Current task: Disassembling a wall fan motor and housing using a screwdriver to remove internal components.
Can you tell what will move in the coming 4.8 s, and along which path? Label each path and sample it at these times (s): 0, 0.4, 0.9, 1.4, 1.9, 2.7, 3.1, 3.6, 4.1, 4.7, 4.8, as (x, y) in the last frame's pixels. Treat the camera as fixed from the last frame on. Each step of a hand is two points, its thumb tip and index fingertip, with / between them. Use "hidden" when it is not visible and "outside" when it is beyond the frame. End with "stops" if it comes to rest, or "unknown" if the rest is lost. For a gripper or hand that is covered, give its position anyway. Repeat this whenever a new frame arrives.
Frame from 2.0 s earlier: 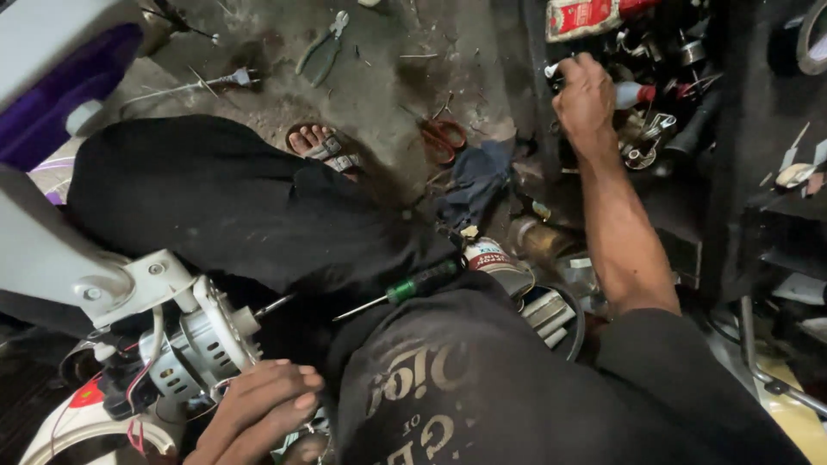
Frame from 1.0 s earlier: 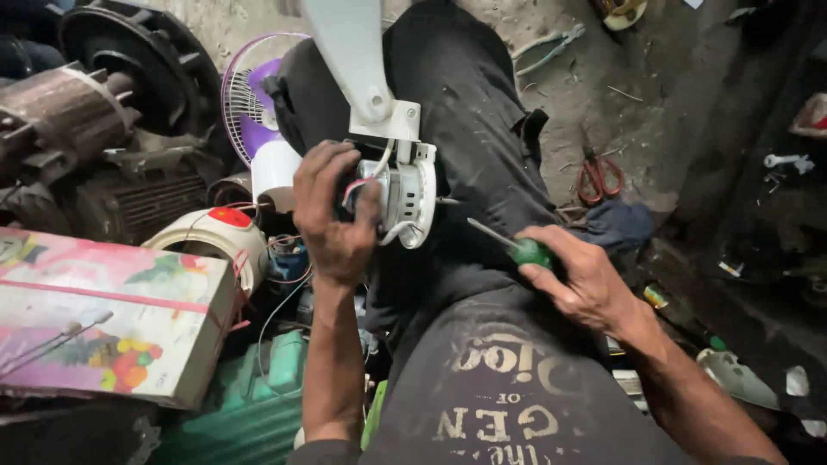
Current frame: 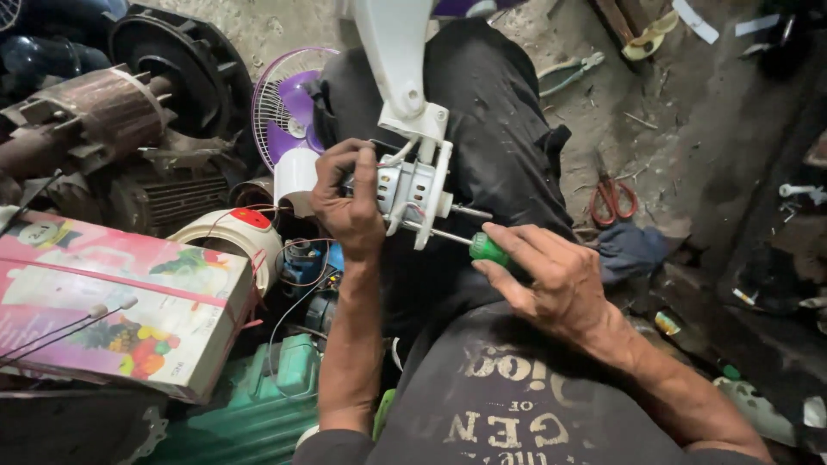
green-handled screwdriver: (485, 247) (474, 246) (493, 238) (523, 250) (522, 235) (531, 236) (520, 234) (518, 241) stops
white fan base with front motor housing: (406, 88) (399, 86) (409, 79) (437, 83) (428, 68) (426, 77) (414, 85) (405, 104) (397, 102) (409, 99) (411, 102)
copper-wound motor stator: (401, 189) (398, 189) (410, 186) (437, 190) (427, 180) (436, 191) (424, 191) (419, 203) (412, 203) (420, 201) (418, 200)
rear motor cover with gearbox: (380, 183) (377, 185) (395, 179) (408, 175) (398, 163) (401, 170) (388, 176) (384, 193) (373, 192) (385, 185) (384, 187)
left hand: (367, 151)/(375, 162) (373, 148)/(378, 162) (391, 149)/(394, 163) (425, 216)/(428, 209) (416, 205)/(419, 200) (427, 206)/(427, 201) (429, 203)/(428, 201) (428, 201)/(427, 204) (424, 220)/(424, 210) stops
right hand: (482, 263)/(485, 228) (486, 263)/(482, 231) (486, 248)/(494, 214) (530, 242)/(515, 237) (525, 240)/(523, 210) (520, 240)/(544, 220) (518, 235)/(534, 211) (514, 240)/(535, 217) (512, 236)/(530, 211) (519, 251)/(537, 216) (518, 250)/(536, 219)

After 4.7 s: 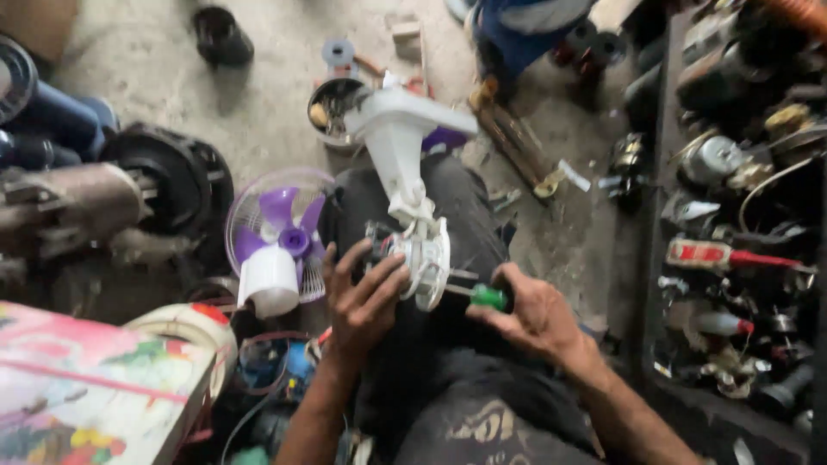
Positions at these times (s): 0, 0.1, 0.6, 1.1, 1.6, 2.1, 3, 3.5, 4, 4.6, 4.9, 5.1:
green-handled screwdriver: (485, 296) (485, 296) (489, 296) (479, 302) (479, 299) (480, 303) (484, 365) (475, 353) stops
rear motor cover with gearbox: (385, 249) (384, 251) (384, 250) (392, 249) (384, 253) (387, 253) (380, 256) (375, 258) (370, 260) stops
left hand: (409, 278)/(411, 271) (408, 280)/(411, 274) (403, 277)/(409, 274) (400, 278)/(407, 276) (397, 277)/(402, 275) (397, 277)/(400, 275) (388, 281)/(395, 278) (390, 281)/(399, 278) (404, 292)/(410, 287) (418, 323)/(423, 319) (438, 321)/(411, 285) (457, 299)/(419, 236)
right hand: (481, 313)/(490, 285) (480, 311)/(490, 286) (476, 316)/(492, 289) (472, 314)/(488, 292) (468, 310)/(481, 287) (465, 319)/(486, 290) (484, 344)/(477, 324) (427, 290)/(429, 284) (422, 294)/(425, 283) (462, 291)/(455, 292) (449, 343)/(448, 351) (458, 341)/(453, 338)

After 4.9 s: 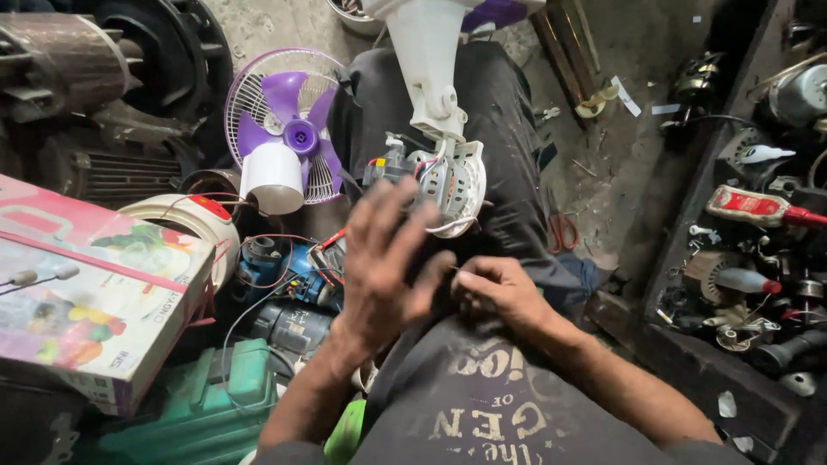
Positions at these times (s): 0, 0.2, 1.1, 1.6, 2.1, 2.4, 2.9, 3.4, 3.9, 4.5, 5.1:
white fan base with front motor housing: (435, 98) (433, 100) (425, 78) (447, 86) (429, 97) (429, 97) (422, 76) (402, 142) (347, 101) (378, 140) (382, 154)
copper-wound motor stator: (443, 186) hidden hidden (416, 180) (424, 192) (424, 192) (413, 167) (400, 133) (377, 91) (402, 134) (397, 149)
rear motor cover with gearbox: (397, 172) (391, 168) (386, 163) (384, 161) (386, 186) (386, 186) (372, 181) (434, 94) (432, 68) (446, 128) (433, 146)
left hand: (463, 252)/(440, 208) (483, 231)/(452, 153) (449, 199)/(418, 140) (480, 209)/(444, 148) (431, 235)/(365, 174) (431, 276)/(427, 257) (428, 220)/(421, 198) (445, 210)/(331, 160) (330, 106)/(293, 23) (364, 134)/(345, 71) (412, 228)/(334, 83)
right hand: (464, 275)/(461, 283) (474, 275)/(468, 271) (431, 226)/(433, 217) (650, 255)/(646, 242) (620, 190)/(627, 180) (480, 128)/(481, 101) (342, 198)/(358, 167) (440, 81)/(424, 43) (433, 114)/(423, 11) (422, 200)/(392, 70) (416, 192)/(371, 98)

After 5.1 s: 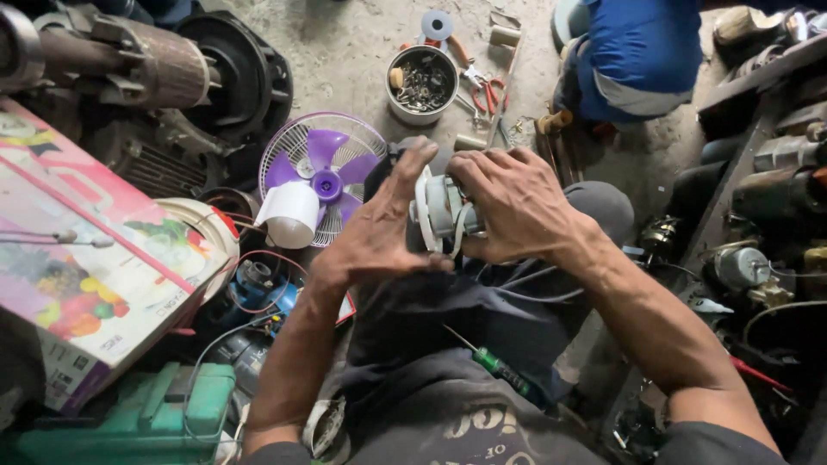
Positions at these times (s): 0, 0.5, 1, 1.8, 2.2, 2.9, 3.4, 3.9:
copper-wound motor stator: (454, 207) (457, 211) (460, 213) (459, 214) (466, 216) (484, 218) (486, 219) (510, 219)
rear motor cover with gearbox: (473, 217) (479, 223) (480, 226) (480, 230) (488, 230) (511, 232) (514, 236) (541, 238)
left hand: (461, 269)/(437, 140) (451, 275)/(440, 155) (450, 275)/(441, 163) (452, 256)/(444, 166) (450, 259)/(446, 169) (447, 263)/(443, 165) (448, 261)/(444, 162) (444, 256)/(440, 159)
right hand: (460, 245)/(453, 161) (474, 244)/(459, 169) (481, 247)/(461, 172) (474, 252)/(463, 178) (476, 256)/(470, 182) (498, 257)/(492, 184) (502, 256)/(492, 186) (523, 252)/(517, 188)

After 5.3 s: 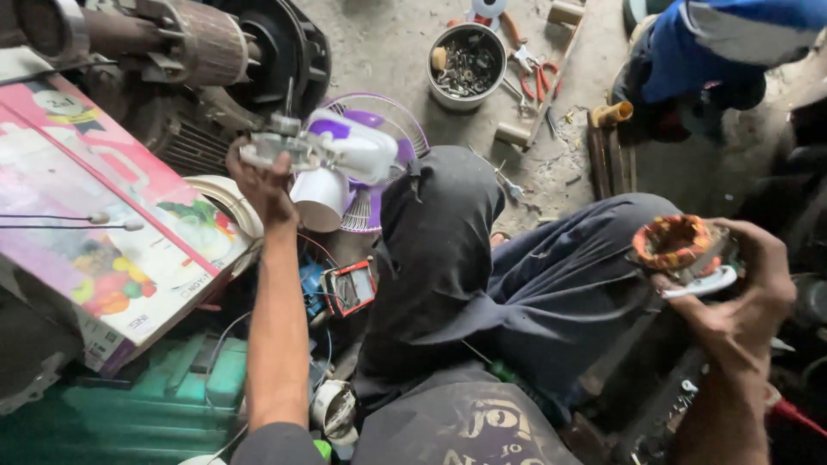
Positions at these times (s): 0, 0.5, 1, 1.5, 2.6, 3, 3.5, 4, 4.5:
white fan base with front motor housing: (323, 149) (321, 186) (325, 192) (320, 199) (323, 184) stops
copper-wound motor stator: (675, 245) (610, 249) (574, 252) (533, 256) (502, 254) (486, 266) (466, 259) stops
rear motor cover with gearbox: (707, 269) (657, 272) (608, 276) (563, 269) (538, 264) (508, 277) (568, 273) (589, 239) (592, 238)
left hand: (282, 163)/(243, 139) (288, 213)/(244, 191) (307, 226)/(272, 204) (328, 238)/(287, 213) (391, 227)/(370, 196) (487, 254)/(495, 238) (441, 233)/(479, 240) (440, 237)/(480, 236) (445, 245)/(492, 250)
right hand: (660, 283)/(717, 226) (604, 290)/(649, 224) (551, 293)/(598, 227) (511, 290)/(549, 226) (487, 289)/(514, 225) (493, 313)/(493, 219) (539, 312)/(561, 231) (577, 256)/(592, 204) (577, 250)/(595, 206)

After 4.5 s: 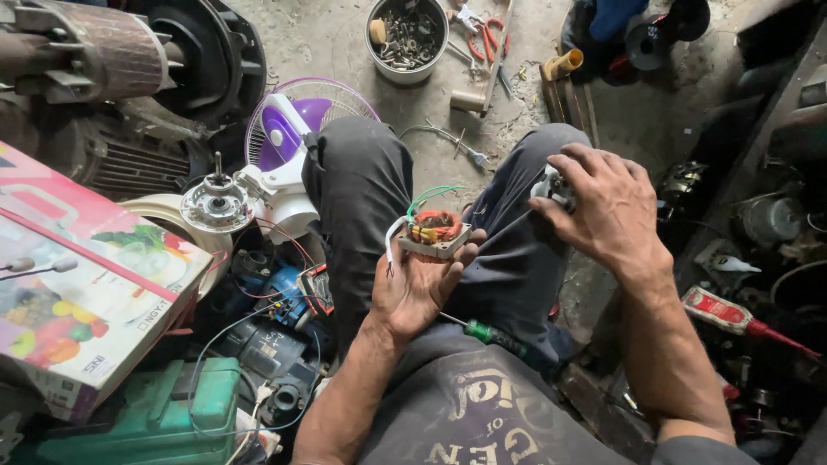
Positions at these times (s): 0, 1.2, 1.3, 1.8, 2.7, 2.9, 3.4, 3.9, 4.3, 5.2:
copper-wound motor stator: (434, 234) (451, 254) (450, 254) (451, 251) (439, 249) (465, 251) (585, 288) (661, 314) (656, 291) (584, 282)
rear motor cover with gearbox: (554, 189) (575, 197) (575, 197) (575, 197) (575, 197) (575, 197) (575, 197) (601, 203) (517, 162) hidden
left hand: (406, 222)/(454, 218) (419, 233)/(464, 235) (419, 232)/(462, 235) (421, 229)/(458, 231) (411, 224)/(449, 234) (444, 247)/(474, 228) (585, 307)/(590, 242) (589, 226)/(629, 172) (544, 192)/(489, 98) (355, 136)/(346, 101)
right hand: (538, 204)/(549, 156) (469, 274)/(465, 276) (469, 272)/(468, 273) (472, 268)/(462, 270) (556, 242)/(571, 234) (572, 277)/(572, 237) (604, 314)/(571, 252) (707, 333)/(657, 265) (693, 306)/(649, 242) (613, 294)/(576, 240)

